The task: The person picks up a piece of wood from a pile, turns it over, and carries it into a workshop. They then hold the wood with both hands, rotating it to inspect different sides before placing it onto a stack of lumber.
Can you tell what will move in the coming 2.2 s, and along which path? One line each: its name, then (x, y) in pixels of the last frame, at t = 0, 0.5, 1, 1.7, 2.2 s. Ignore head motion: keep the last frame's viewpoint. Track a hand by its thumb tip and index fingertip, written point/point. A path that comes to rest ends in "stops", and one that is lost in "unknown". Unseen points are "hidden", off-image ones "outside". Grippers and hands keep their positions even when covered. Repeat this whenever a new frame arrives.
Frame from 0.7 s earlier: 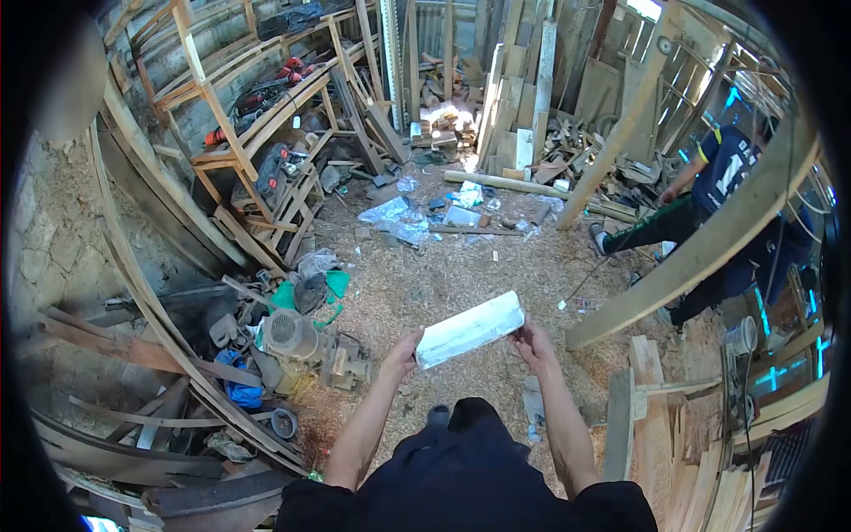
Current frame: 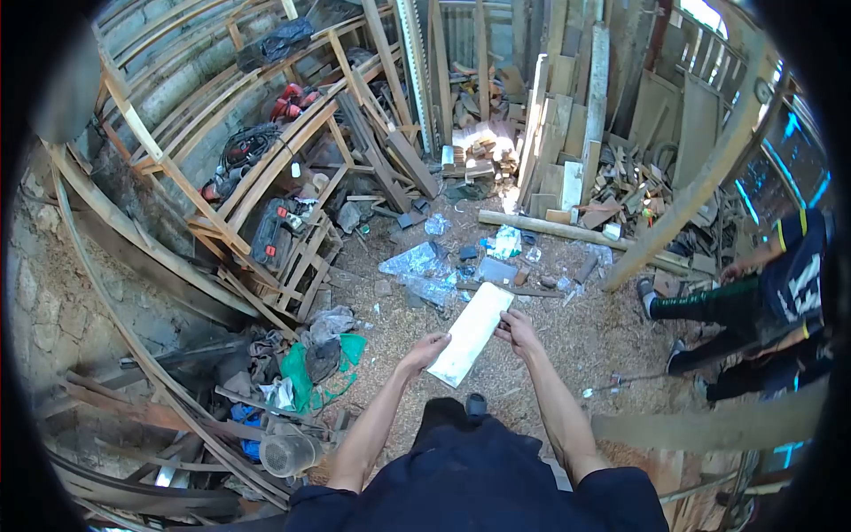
short white wooden board: (471, 334) (469, 221) (450, 164) (444, 116) (439, 114)
left hand: (450, 340)/(453, 345) (458, 226)/(458, 232) (442, 171)/(441, 173) (442, 116)/(442, 120) (437, 117)/(436, 122)
right hand: (503, 314)/(499, 313) (481, 221)/(479, 218) (457, 165)/(458, 163) (450, 120)/(448, 120) (445, 115)/(445, 117)

